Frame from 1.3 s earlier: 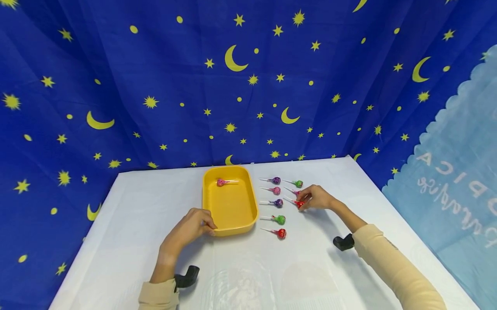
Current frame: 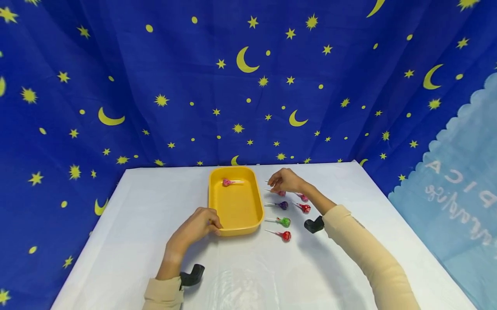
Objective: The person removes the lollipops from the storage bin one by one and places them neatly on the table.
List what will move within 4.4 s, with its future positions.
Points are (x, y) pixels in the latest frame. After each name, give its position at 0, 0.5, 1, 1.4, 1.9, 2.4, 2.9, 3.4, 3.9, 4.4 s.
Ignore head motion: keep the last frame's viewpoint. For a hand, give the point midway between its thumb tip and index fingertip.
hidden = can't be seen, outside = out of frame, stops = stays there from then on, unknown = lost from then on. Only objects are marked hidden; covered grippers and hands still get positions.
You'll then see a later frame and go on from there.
right hand: (269, 189) (250, 184) (232, 185) (224, 186) (219, 188) (221, 200) (229, 188) (219, 190) (223, 192) (226, 194)

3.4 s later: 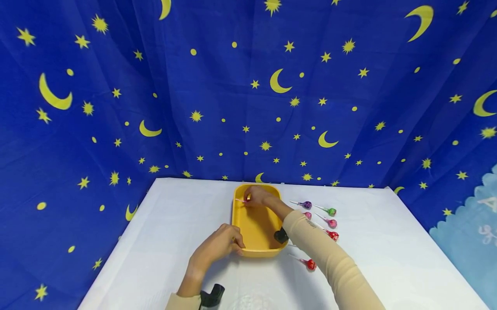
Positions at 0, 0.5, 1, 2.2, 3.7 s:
pink lollipop: (247, 202) (249, 205) (251, 207) (264, 201) (321, 226)
right hand: (243, 204) (247, 207) (250, 209) (262, 204) (317, 227)

